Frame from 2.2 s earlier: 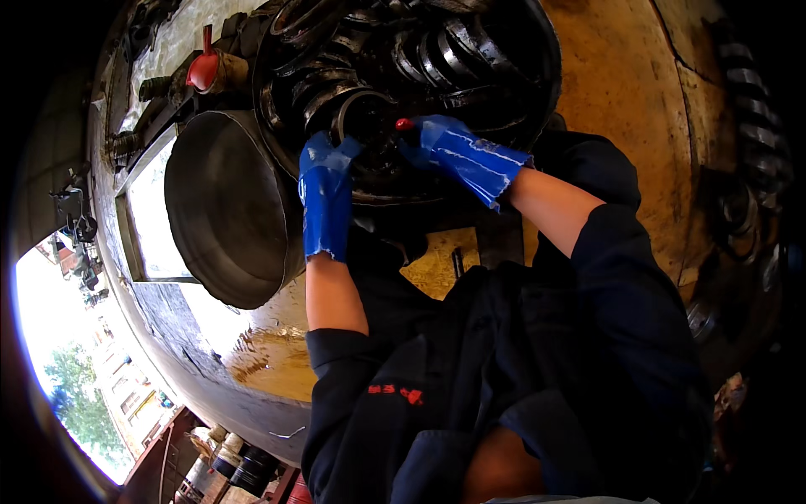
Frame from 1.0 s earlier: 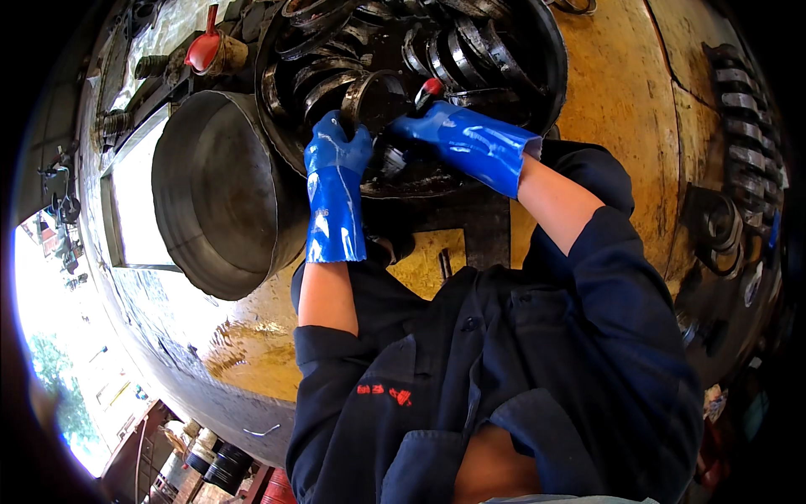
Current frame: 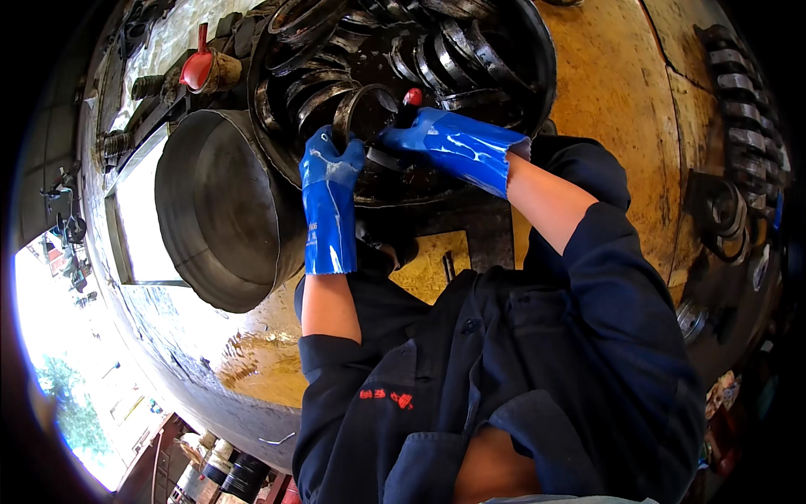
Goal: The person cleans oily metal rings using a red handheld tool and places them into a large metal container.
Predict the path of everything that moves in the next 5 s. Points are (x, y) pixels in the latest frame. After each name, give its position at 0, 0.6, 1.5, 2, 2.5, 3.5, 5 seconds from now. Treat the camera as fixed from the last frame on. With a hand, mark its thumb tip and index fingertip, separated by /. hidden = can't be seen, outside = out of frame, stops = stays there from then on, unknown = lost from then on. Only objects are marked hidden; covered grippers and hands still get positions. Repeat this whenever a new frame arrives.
shiny metal bearing ring: (366, 121) (364, 116) (365, 115) (351, 92) (367, 121) (358, 127) (340, 115)
brush with red-tipped handle: (402, 122) (411, 117) (408, 127) (428, 102) (415, 123) (384, 102) (448, 76)
left hand: (357, 141)/(348, 136) (355, 134)/(346, 128) (353, 133)/(344, 126) (335, 119)/(324, 112) (348, 127)/(320, 92) (372, 139)/(360, 125) (317, 135)/(304, 129)
right hand: (388, 141)/(397, 146) (404, 131)/(404, 137) (406, 143)/(389, 139) (414, 118)/(414, 126) (406, 117)/(411, 105) (379, 115)/(375, 107) (442, 61)/(433, 60)

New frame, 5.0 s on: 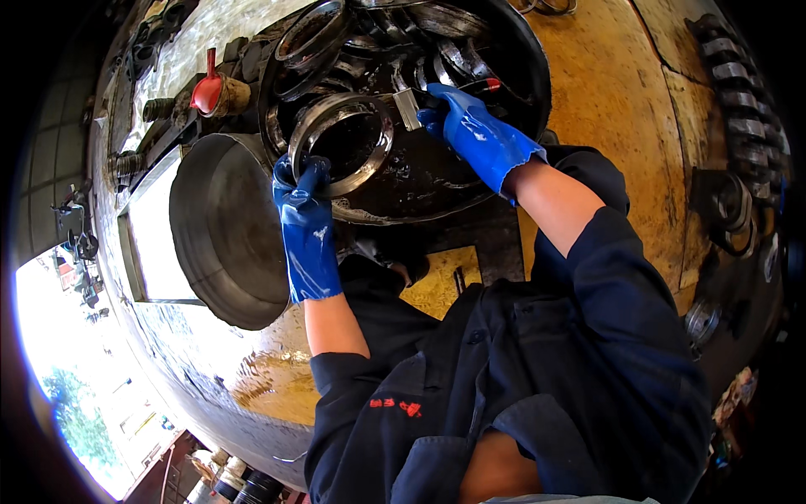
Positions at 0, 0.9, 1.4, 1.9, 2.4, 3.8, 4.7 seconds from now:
shiny metal bearing ring: (341, 144) (367, 152) (367, 143) (363, 156) (366, 152) (368, 159) (375, 155)
brush with red-tipped handle: (440, 100) (401, 147) (401, 147) (397, 169) (397, 152) (403, 161) (401, 138)
left hand: (321, 164)/(308, 159) (363, 148)/(357, 135) (363, 148)/(351, 137) (361, 150)/(354, 148) (365, 150)/(350, 146) (366, 146)/(354, 143) (373, 146)/(362, 142)
right hand: (433, 85)/(425, 85) (397, 144)/(383, 122) (388, 167)/(396, 170) (390, 155)/(370, 139) (382, 163)/(383, 165) (398, 149)/(384, 136) (404, 144)/(405, 137)

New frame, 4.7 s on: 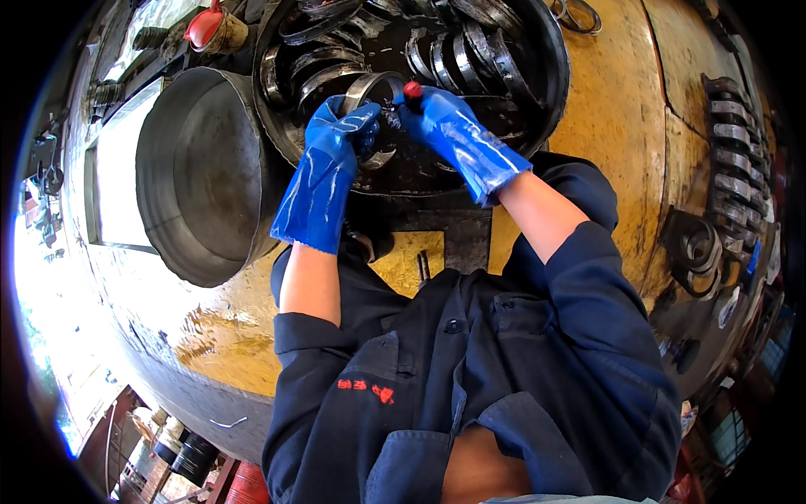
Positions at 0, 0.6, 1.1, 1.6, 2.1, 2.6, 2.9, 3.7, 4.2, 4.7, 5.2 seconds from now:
shiny metal bearing ring: (374, 118) (346, 98) (353, 91) (369, 122) (353, 122) (335, 113) (350, 115) (354, 112) (344, 104) (344, 95) (366, 104)
brush with red-tipped handle: (403, 107) (430, 94) (426, 90) (411, 115) (398, 90) (446, 77) (423, 100) (446, 56) (461, 62) (420, 110) (411, 102)
left hand: (375, 108)/(363, 102) (332, 90)/(327, 87) (331, 111)/(312, 91) (362, 135)/(350, 121) (362, 135)/(354, 123) (314, 130)/(300, 117) (344, 133)/(333, 121) (346, 132)/(339, 121) (322, 121)/(310, 115) (335, 110)/(316, 107) (362, 112)/(342, 108)
right hand: (405, 114)/(407, 107) (411, 100)/(420, 108) (404, 97)/(408, 100) (404, 116)/(403, 104) (385, 107)/(387, 105) (431, 70)/(422, 76) (415, 115)/(426, 110) (427, 55)/(420, 65) (443, 53)/(432, 56) (411, 115)/(421, 117) (396, 106)/(401, 100)

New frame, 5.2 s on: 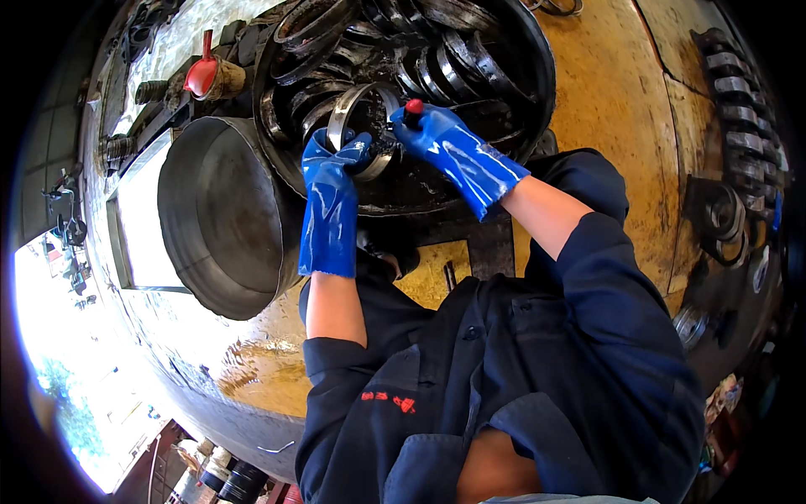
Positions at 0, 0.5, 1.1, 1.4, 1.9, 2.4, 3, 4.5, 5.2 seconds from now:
shiny metal bearing ring: (364, 130) (354, 127) (382, 126) (397, 113) (363, 133) (364, 156) (325, 124) (379, 146) (391, 147)
brush with red-tipped handle: (408, 121) (404, 128) (426, 99) (412, 122) (415, 158) (387, 130) (421, 123) (416, 95) (410, 140)
left hand: (362, 139)/(343, 137) (350, 138)/(332, 135) (392, 150)/(377, 140) (372, 134)/(358, 127) (380, 153)/(369, 146) (382, 168)/(375, 154) (335, 163)/(317, 157) (375, 179)/(367, 161) (374, 144)/(365, 134)
right hand: (393, 127)/(398, 120) (389, 135)/(396, 137) (398, 85)/(391, 95) (380, 131)/(391, 138) (409, 161)/(415, 158) (389, 137)/(389, 133) (415, 123)/(408, 130) (414, 103)/(420, 102) (399, 161)/(405, 163)

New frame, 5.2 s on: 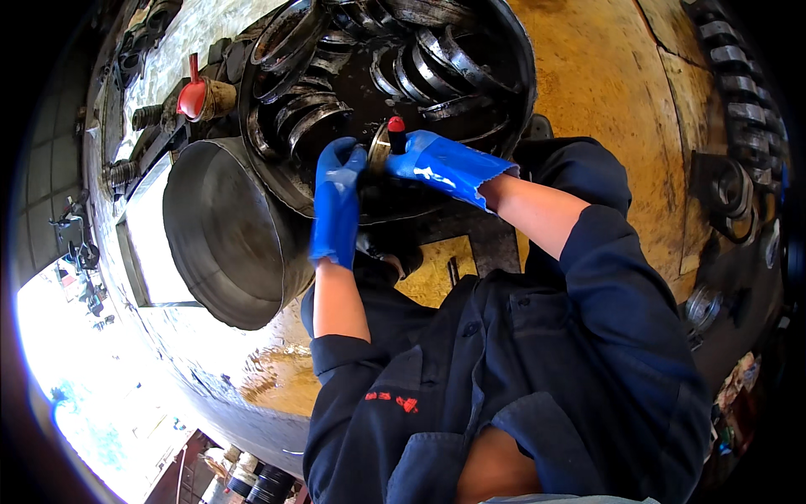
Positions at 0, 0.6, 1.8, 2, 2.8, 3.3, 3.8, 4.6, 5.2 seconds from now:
shiny metal bearing ring: (379, 151) (363, 140) (324, 148) (339, 146) (348, 150) (350, 147) (344, 161) (344, 155) (334, 140)
brush with red-tipped handle: (397, 142) (395, 128) (418, 114) (415, 123) (421, 98) (406, 86) (409, 127) (409, 90) (425, 111)
left hand: (362, 150)/(354, 140) (371, 160)/(362, 147) (302, 163)/(298, 158) (318, 157)/(315, 151) (325, 153)/(328, 149) (316, 142)/(351, 133) (306, 151)/(324, 135) (295, 154)/(312, 159) (281, 148)/(306, 155)
right hand: (387, 165)/(394, 165) (392, 138)/(396, 133) (410, 105)/(403, 111) (404, 132)/(411, 136) (410, 94)/(416, 112) (396, 100)/(401, 105) (408, 131)/(395, 131) (391, 103)/(388, 108) (416, 110)/(413, 117)

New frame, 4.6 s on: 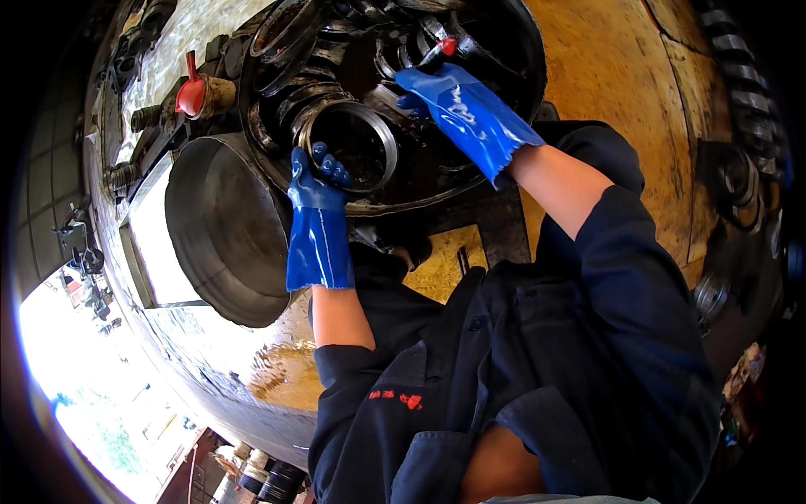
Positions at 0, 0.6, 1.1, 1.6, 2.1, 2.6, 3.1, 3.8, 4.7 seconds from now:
shiny metal bearing ring: (349, 146) (338, 131) (347, 120) (354, 117) (325, 107) (327, 120) (336, 114) (323, 116) (324, 120)
brush with red-tipped handle: (414, 77) (431, 98) (429, 91) (421, 75) (424, 68) (409, 180) (403, 192) stops
left hand: (298, 146)/(316, 151) (283, 141)/(310, 147) (297, 137)/(315, 142) (343, 143)/(336, 150) (314, 133)/(320, 125) (317, 141)/(317, 140) (325, 136)/(322, 136) (316, 139)/(311, 139) (316, 143)/(314, 142)
right hand: (396, 90)/(394, 96) (422, 98)/(419, 104) (407, 126)/(398, 118) (410, 82)/(405, 84) (409, 81)/(413, 81) (409, 185)/(415, 178) (412, 199)/(413, 185) stops

